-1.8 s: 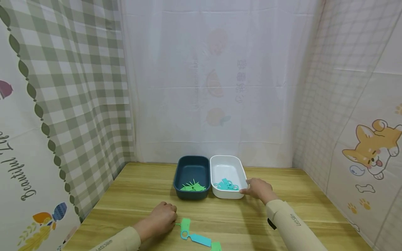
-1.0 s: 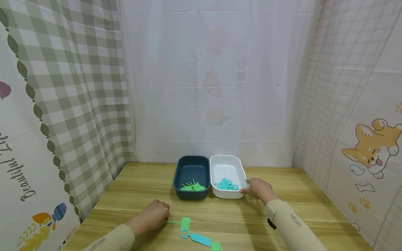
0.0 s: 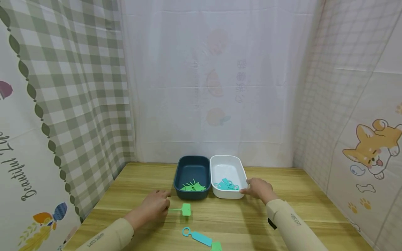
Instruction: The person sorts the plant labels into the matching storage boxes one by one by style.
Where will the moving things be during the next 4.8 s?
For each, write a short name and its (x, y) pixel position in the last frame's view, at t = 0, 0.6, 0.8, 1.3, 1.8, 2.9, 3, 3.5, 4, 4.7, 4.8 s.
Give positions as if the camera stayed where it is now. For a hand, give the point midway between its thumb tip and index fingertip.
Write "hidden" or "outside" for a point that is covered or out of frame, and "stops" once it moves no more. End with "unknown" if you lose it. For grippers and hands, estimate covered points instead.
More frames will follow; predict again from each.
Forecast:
green T-shaped plant label: (185, 210) (187, 198) (188, 193) (191, 183) (193, 175) hidden hidden hidden hidden hidden hidden
left hand: (167, 210) (170, 201) (171, 197) (176, 188) (179, 182) (188, 181) (187, 182) (182, 186) stops

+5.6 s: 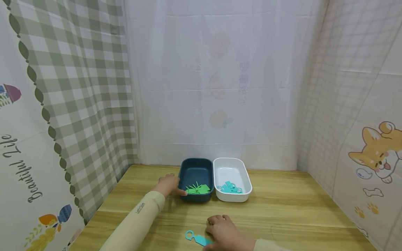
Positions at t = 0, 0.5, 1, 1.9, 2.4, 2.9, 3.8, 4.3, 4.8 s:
blue ring-top hanging plant label: (201, 240) (202, 237) (202, 235) (208, 214) (218, 194) (229, 184) (236, 181) hidden hidden
right hand: (209, 245) (208, 244) (210, 241) (216, 218) (227, 199) (237, 188) (244, 186) (242, 187) (235, 189)

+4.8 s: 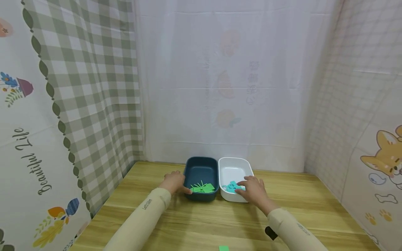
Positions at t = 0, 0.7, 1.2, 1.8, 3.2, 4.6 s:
green T-shaped plant label: (224, 249) (224, 249) (224, 249) (222, 245) (221, 223) (214, 182)
right hand: (241, 190) (221, 213) (223, 246) (226, 247) (227, 228) (220, 185)

